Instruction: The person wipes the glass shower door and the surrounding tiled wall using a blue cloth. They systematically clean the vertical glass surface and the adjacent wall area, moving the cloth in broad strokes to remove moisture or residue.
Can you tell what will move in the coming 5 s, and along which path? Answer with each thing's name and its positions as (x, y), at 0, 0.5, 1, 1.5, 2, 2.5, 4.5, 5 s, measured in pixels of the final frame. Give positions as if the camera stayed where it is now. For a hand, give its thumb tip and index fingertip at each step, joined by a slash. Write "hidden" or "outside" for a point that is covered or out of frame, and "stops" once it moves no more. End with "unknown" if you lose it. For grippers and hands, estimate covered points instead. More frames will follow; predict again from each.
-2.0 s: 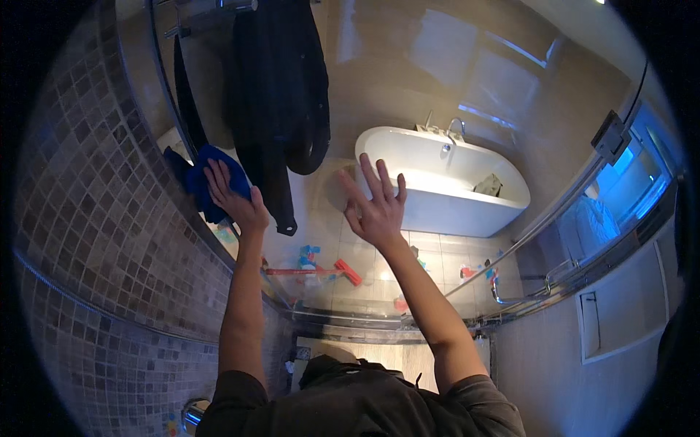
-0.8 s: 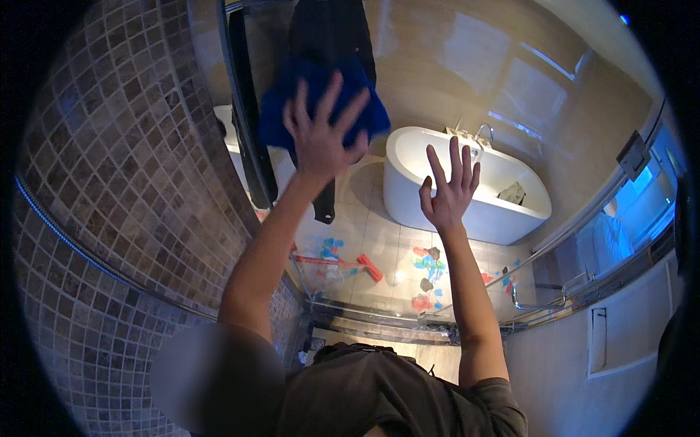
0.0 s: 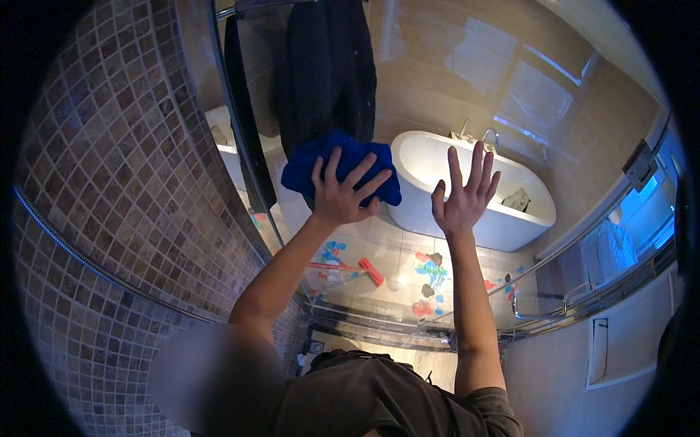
blue cloth: (340, 170) (346, 64) (354, 154) (357, 158) (356, 157) (350, 125) (355, 129) (350, 180)
left hand: (377, 194)/(388, 172) (394, 96)/(406, 56) (390, 182)/(403, 158) (390, 189)/(404, 166) (390, 184)/(404, 161) (387, 159)/(406, 129) (395, 152)/(412, 124) (378, 203)/(396, 187)

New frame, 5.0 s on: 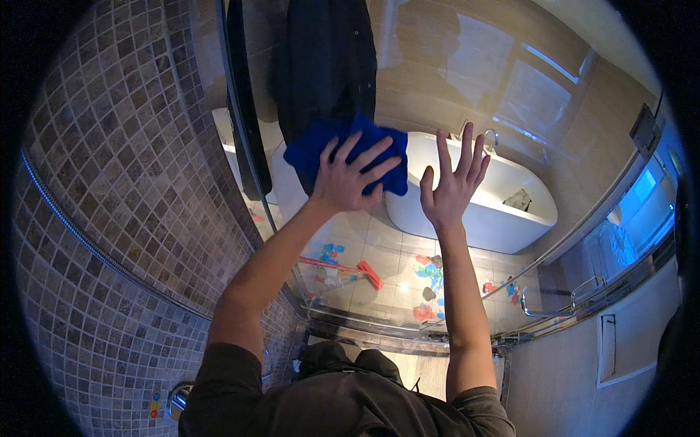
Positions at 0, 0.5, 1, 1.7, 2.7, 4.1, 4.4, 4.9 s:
blue cloth: (348, 155) (348, 79) (351, 183) (294, 92) (269, 137) (307, 228) (316, 195) (325, 185)
left hand: (379, 182)/(398, 161) (385, 116)/(408, 81) (379, 202)/(397, 187) (336, 115)/(340, 83) (302, 142)/(281, 114) (330, 231)/(310, 214) (344, 210)/(329, 184) (294, 215)/(303, 178)

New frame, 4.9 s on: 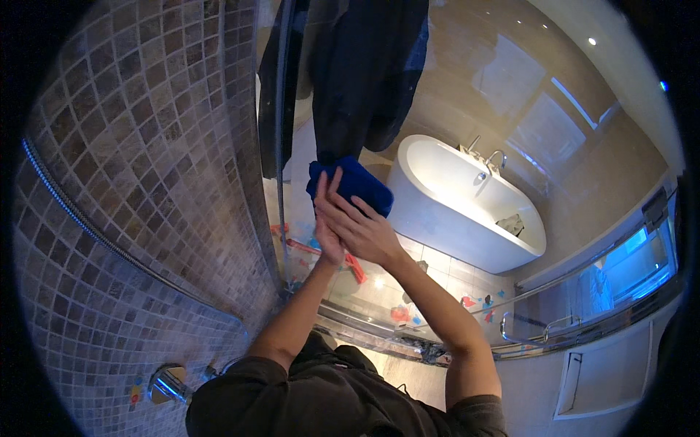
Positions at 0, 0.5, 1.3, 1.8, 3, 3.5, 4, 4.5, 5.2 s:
blue cloth: (350, 188) (386, 103) (332, 139) (357, 138) (392, 223) (351, 208) (327, 240) (414, 103) (410, 126)
left hand: (315, 215)/(328, 175) (333, 219)/(317, 192) unknown
right hand: (347, 232)/(329, 213) (381, 146)/(351, 112) (335, 183)/(310, 152) (346, 175)/(330, 141) (385, 246)/(369, 226) (356, 239)/(332, 216) (334, 254)/(315, 245) (395, 145)/(383, 114) (393, 164)/(378, 123)

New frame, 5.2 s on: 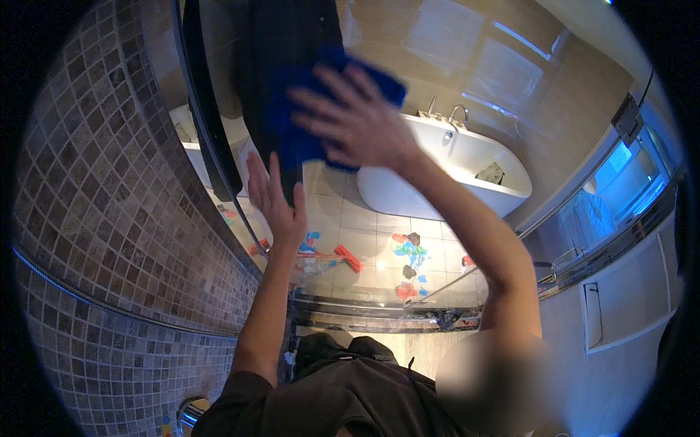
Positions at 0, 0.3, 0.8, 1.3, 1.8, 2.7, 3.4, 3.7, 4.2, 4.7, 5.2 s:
blue cloth: (334, 109) (394, 58) (411, 59) (348, 142) (489, 122) (458, 137) (460, 173) (382, 157) (434, 172) (405, 206) (354, 181)
left hand: (302, 183)/(277, 154) (313, 168)/(292, 137) (311, 176)/(290, 146) (309, 180)/(285, 147) (312, 178)/(292, 148) (309, 179)/(290, 151) (309, 179)/(287, 149) (313, 178)/(290, 147) (308, 176)/(292, 146) (299, 193)/(289, 165) (281, 205)/(279, 170)
right hand: (329, 151)/(300, 117) (363, 98)/(351, 50) (390, 90)/(376, 45) (337, 176)/(321, 143) (472, 124)/(498, 100) (434, 141)/(462, 120) (437, 185)/(449, 162) (356, 174)/(364, 148) (411, 190)/(411, 165) (389, 216)/(380, 203) (345, 201)/(327, 185)

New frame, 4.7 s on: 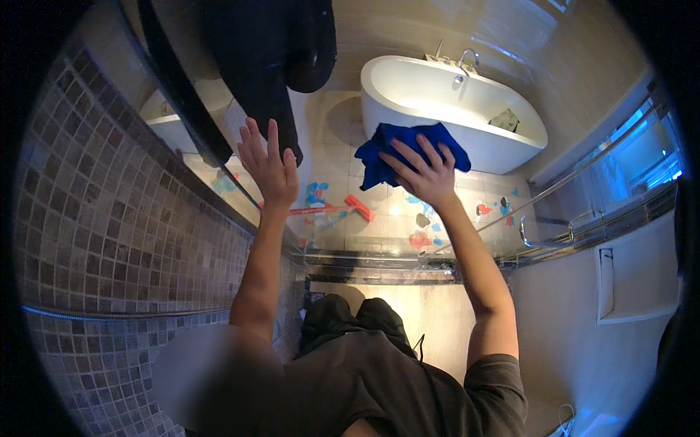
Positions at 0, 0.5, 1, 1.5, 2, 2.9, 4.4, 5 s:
blue cloth: (411, 154) (349, 130) (324, 126) (335, 120) (328, 197) (371, 142) (349, 121) (358, 208)
left hand: (287, 150)/(271, 120) (267, 167)/(260, 128) unknown
right hand: (394, 166)/(381, 153) (342, 153)/(317, 137) (316, 152)/(288, 140) (324, 151)/(302, 138) (330, 212)/(313, 204) (355, 158)/(344, 148) (326, 151)/(313, 130) (365, 218)/(344, 210)

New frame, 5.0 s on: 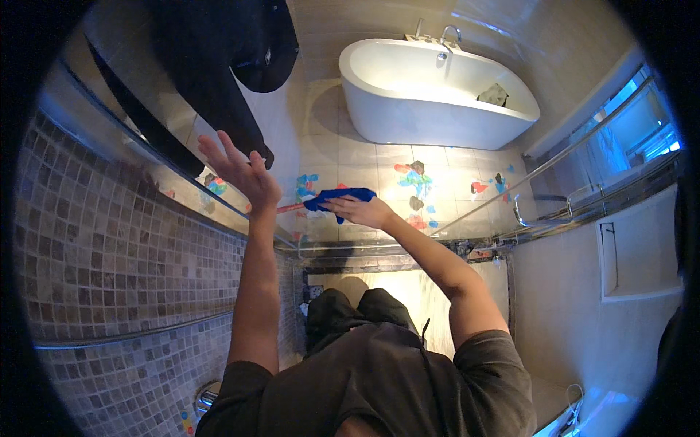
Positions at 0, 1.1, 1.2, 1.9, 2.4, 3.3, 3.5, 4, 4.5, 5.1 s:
blue cloth: (341, 201) (493, 119) (491, 120) (312, 109) (337, 61) (423, 126) (404, 179) (415, 145) (391, 113) (348, 119)
left hand: (258, 155)/(220, 131) (257, 154)/(223, 132) (258, 154)/(223, 132) (285, 169)/(242, 133) (377, 86)/(351, 36) (417, 155)/(454, 141) (400, 188)/(433, 186) (411, 173)/(441, 159) (402, 145)/(428, 130) (373, 144)/(381, 124)
right hand: (349, 210)/(327, 205) (464, 124)/(490, 99) (466, 124)/(495, 102) (290, 156)/(284, 102) (463, 168)/(490, 149) (460, 193)/(484, 171) (461, 198)/(484, 177) (455, 196)/(481, 176) (449, 192)/(476, 174) (435, 196)/(465, 174)

